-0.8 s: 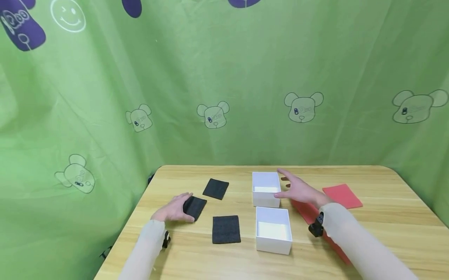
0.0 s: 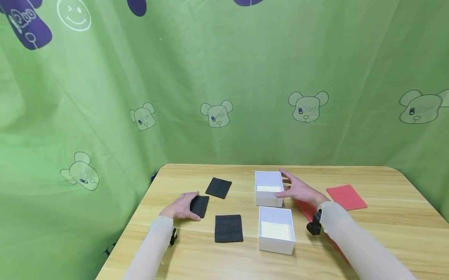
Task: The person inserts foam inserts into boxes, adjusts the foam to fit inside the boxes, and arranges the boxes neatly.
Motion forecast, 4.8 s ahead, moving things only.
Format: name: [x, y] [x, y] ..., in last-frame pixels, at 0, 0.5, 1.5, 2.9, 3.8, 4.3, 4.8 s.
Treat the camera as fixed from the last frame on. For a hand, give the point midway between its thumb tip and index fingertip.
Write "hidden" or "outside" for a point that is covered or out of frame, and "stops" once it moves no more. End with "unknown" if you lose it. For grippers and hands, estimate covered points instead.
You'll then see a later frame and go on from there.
black foam square: [199, 206] [199, 206] [199, 204] [236, 180] [258, 175] [267, 179] [272, 181]
left hand: [211, 204] [212, 205] [211, 202] [249, 179] [270, 175] [278, 177] [283, 180]

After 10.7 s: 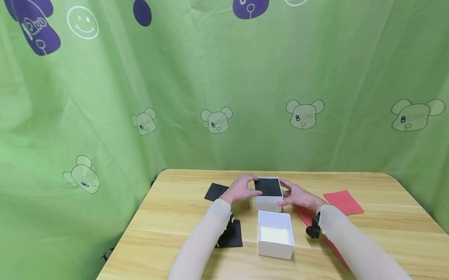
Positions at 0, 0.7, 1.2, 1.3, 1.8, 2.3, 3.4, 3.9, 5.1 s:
left hand: [271, 184] [276, 185] [280, 187] [281, 186] [284, 187] [277, 187] [273, 186] [256, 181] [237, 196]

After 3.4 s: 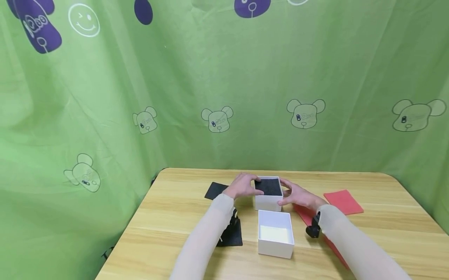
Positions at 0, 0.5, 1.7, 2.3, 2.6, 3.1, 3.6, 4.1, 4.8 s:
black foam square: [215, 191] [215, 191] [223, 193] [225, 195] [229, 193] [232, 195] [239, 190] [252, 180] [267, 183]
left hand: [273, 185] [256, 180] [238, 195] [237, 194] [238, 195] [241, 195] [248, 190] [263, 181] [276, 184]

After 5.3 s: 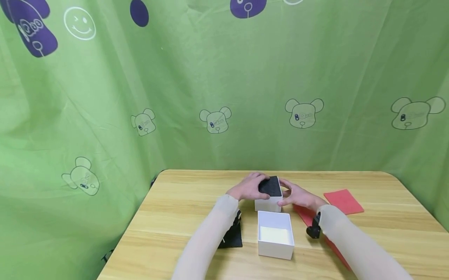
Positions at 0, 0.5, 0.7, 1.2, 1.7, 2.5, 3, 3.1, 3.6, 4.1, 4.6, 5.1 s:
left hand: [280, 186] [281, 187] [281, 186] [280, 186] [278, 186] [271, 185] [269, 182] [268, 183] [270, 186] [275, 187] [281, 188] [285, 188]

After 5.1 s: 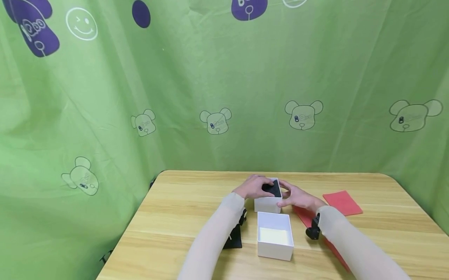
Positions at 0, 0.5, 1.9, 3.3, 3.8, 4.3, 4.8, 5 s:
black foam square: [234, 239] [234, 239] [234, 239] [231, 234] [232, 232] [236, 213] [243, 194] [250, 189]
left hand: [284, 189] [285, 190] [253, 192] [243, 232] [243, 230] [245, 212] [253, 194] [260, 189]

